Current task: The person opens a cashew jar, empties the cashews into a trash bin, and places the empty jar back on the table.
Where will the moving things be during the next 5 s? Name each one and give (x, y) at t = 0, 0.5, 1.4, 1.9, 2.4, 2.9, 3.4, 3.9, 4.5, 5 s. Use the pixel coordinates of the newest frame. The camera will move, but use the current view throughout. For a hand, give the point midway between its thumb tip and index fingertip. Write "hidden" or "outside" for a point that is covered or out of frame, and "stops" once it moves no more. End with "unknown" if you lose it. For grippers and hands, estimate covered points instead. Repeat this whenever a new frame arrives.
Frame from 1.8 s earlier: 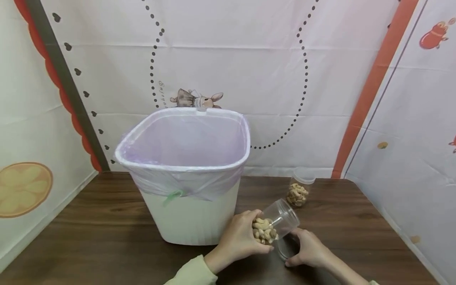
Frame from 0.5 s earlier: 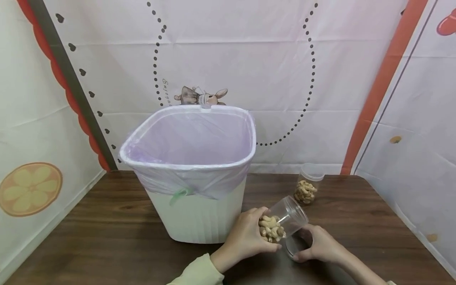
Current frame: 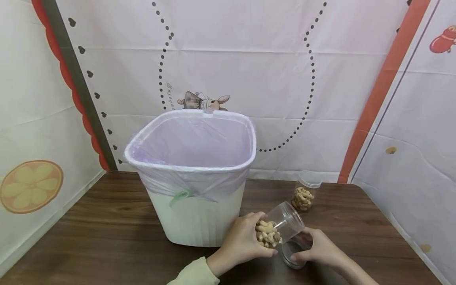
clear open plastic jar: (280, 226) (278, 227) (266, 230) (256, 234) (231, 240) (202, 240) (160, 234) (122, 222) (92, 183) (86, 146)
loose cashews: (267, 234) (266, 236) (254, 239) (244, 244) (219, 251) (189, 253) (150, 248) (113, 239) (87, 199) (81, 160)
left hand: (270, 237) (269, 239) (259, 242) (250, 247) (228, 251) (199, 251) (158, 243) (121, 235) (91, 204) (89, 156)
right hand: (288, 243) (296, 229) (295, 214) (289, 206) (281, 191) (274, 174) (267, 157) (260, 147) (255, 138) (251, 131)

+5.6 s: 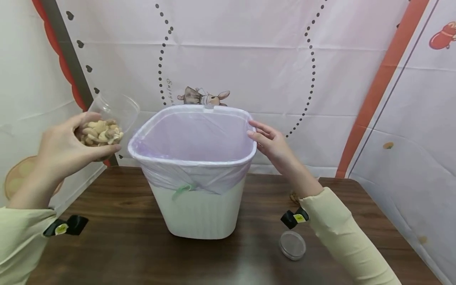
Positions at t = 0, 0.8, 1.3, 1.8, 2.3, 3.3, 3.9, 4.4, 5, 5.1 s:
clear open plastic jar: (108, 120) (131, 117) (136, 116) (138, 114) (142, 116) (147, 119) (148, 121) (149, 123) stops
loose cashews: (100, 133) (120, 124) (122, 122) (124, 120) (129, 120) (143, 123) (146, 126) (149, 127) stops
left hand: (105, 135) (121, 123) (123, 121) (124, 120) (125, 117) (128, 117) (131, 117) (131, 115) (133, 118) (133, 118)

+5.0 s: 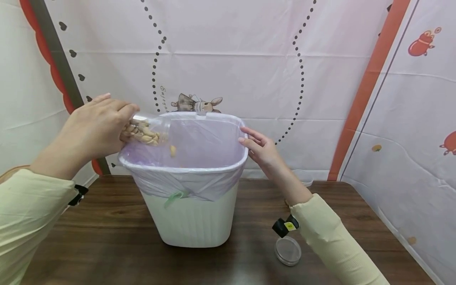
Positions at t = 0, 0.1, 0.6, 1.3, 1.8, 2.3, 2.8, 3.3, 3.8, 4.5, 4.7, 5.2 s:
clear open plastic jar: (145, 131) (144, 131) (146, 131) (146, 131) (147, 132) (149, 134) (152, 135) (153, 135) (153, 134) (150, 132) (147, 133) (140, 126)
loose cashews: (144, 134) (144, 134) (149, 136) (148, 140) (148, 141) (148, 142) (149, 143) (159, 148) hidden hidden hidden hidden

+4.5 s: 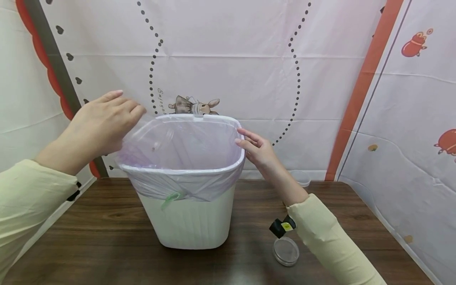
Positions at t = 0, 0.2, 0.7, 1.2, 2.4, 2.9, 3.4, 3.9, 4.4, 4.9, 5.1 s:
clear open plastic jar: (147, 135) (144, 135) (137, 129) (124, 125) (86, 137) (121, 170) (157, 196) (196, 217) (231, 229) (248, 228) (255, 230)
left hand: (125, 121) (122, 125) (120, 125) (107, 124) (100, 154) (126, 187) (160, 209) (204, 228) (236, 241) (252, 239) (258, 241)
right hand: (235, 136) (236, 136) (240, 134) (246, 137) (277, 149) (286, 156) (291, 164) (296, 174) (297, 183) (299, 192) (300, 194)

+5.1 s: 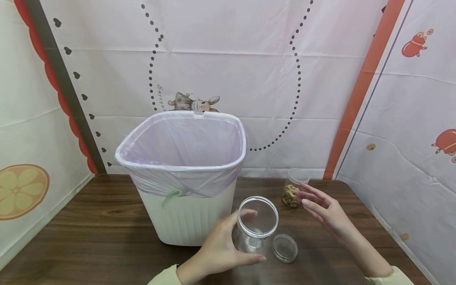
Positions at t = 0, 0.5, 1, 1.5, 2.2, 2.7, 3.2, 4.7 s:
clear open plastic jar: (256, 227) (266, 231) (270, 231) (268, 233) (266, 236) (270, 239) (276, 242) (276, 242)
left hand: (259, 238) (264, 240) (268, 240) (266, 241) (262, 243) (266, 248) (249, 228) (267, 198)
right hand: (300, 192) (305, 198) (309, 200) (311, 196) (313, 188) (313, 184) (312, 181) (307, 175)

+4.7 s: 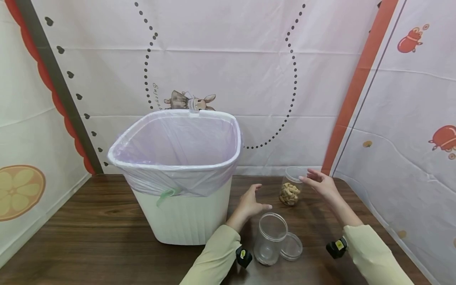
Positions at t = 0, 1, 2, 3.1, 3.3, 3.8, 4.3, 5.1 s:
lidded clear jar of nuts: (292, 187) (292, 186) (294, 181) (294, 172) (292, 171) (292, 169) (290, 166) (287, 166)
left hand: (264, 197) (265, 189) (274, 187) (281, 176) (281, 175) (282, 174) (282, 172) (278, 172)
right hand: (304, 173) (298, 173) (298, 168) (300, 160) (299, 159) stops

